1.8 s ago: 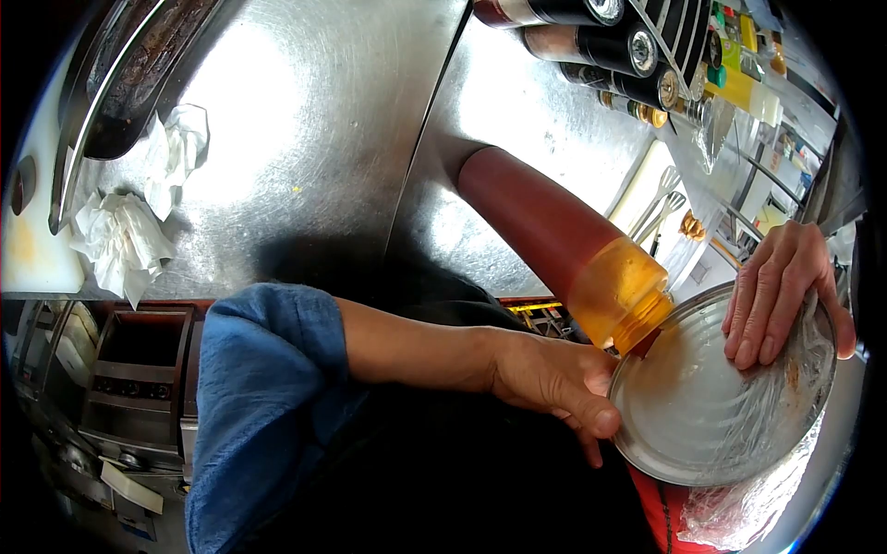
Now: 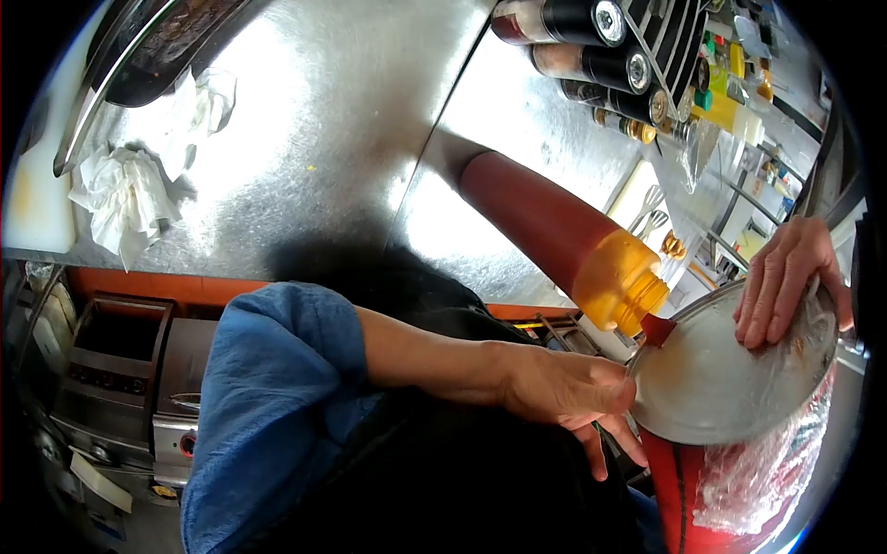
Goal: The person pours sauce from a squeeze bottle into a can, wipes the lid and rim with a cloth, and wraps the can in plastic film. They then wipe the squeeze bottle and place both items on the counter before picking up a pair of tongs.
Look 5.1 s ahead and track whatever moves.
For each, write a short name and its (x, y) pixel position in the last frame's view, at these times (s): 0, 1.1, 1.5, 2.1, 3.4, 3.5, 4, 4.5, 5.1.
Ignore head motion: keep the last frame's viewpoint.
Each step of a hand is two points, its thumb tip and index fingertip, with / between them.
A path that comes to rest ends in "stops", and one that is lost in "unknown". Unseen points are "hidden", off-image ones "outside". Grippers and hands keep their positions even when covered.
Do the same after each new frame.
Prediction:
left hand: (617, 390)/(668, 414) (602, 357)/(657, 400) (625, 358)/(655, 395) (624, 362)/(652, 399) (617, 361)/(651, 399) (610, 377)/(650, 399) (620, 358)/(661, 396) (620, 368)/(657, 397) (632, 364)/(652, 399)

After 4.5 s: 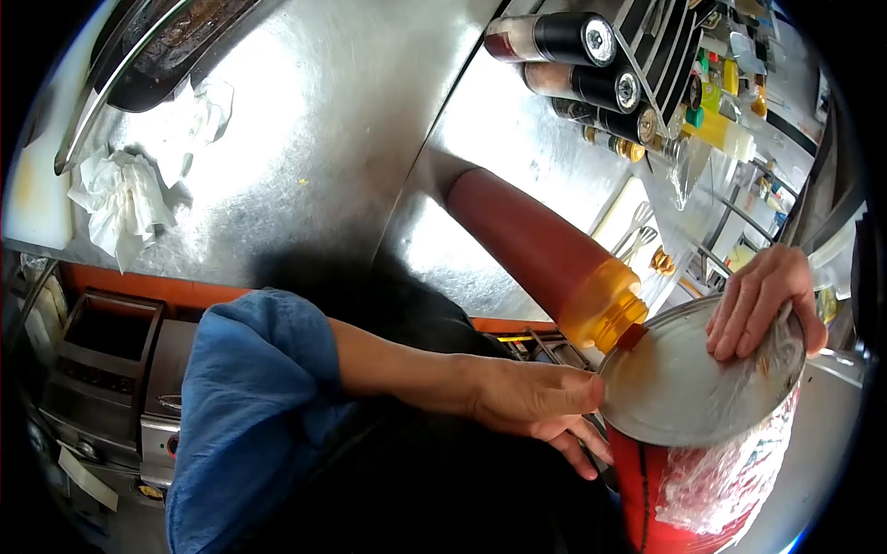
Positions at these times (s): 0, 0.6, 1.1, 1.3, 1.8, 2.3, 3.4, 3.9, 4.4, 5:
left hand: (593, 385)/(637, 413) (608, 381)/(632, 415) (612, 387)/(634, 419) (609, 386)/(628, 420) (605, 391)/(630, 423) (614, 390)/(627, 421) (609, 387)/(632, 418) (612, 376)/(633, 408) stops
right hand: (809, 377)/(740, 348) (813, 354)/(741, 339) (823, 353)/(742, 345) (820, 369)/(741, 350) (812, 392)/(746, 355) (820, 374)/(749, 360) (814, 375)/(747, 355) (810, 358)/(746, 347) (805, 381)/(747, 356) (810, 403)/(753, 370)

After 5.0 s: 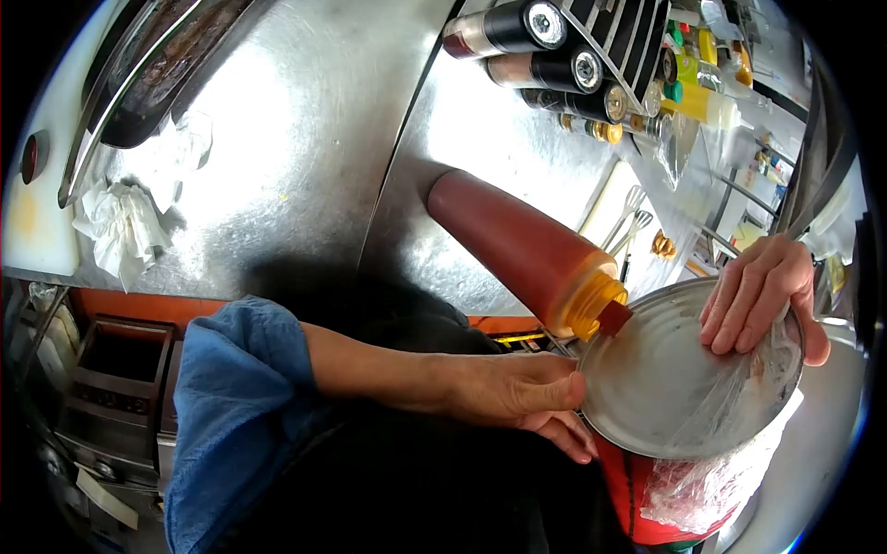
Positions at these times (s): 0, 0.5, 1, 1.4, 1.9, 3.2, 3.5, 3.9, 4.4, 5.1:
large red sauce can with silver lid: (690, 396) (686, 391) (687, 390) (684, 393) (672, 411) (659, 436) (660, 443) (668, 469) (646, 537) outside
left hand: (587, 364)/(622, 399) (579, 369)/(618, 399) (581, 367)/(622, 397) (583, 366)/(616, 397) (581, 384)/(603, 395) (628, 478)/(588, 393) (634, 493)/(586, 399) (656, 524)/(612, 414) outside/(610, 479) unknown
right hand: (817, 377)/(748, 345) (809, 374)/(737, 343) (808, 372)/(743, 332) (808, 381)/(742, 347) (765, 433)/(727, 384) (708, 466)/(702, 433) (702, 464)/(699, 432) (716, 475)/(710, 446) (671, 550)/(687, 514) outside/(562, 513)

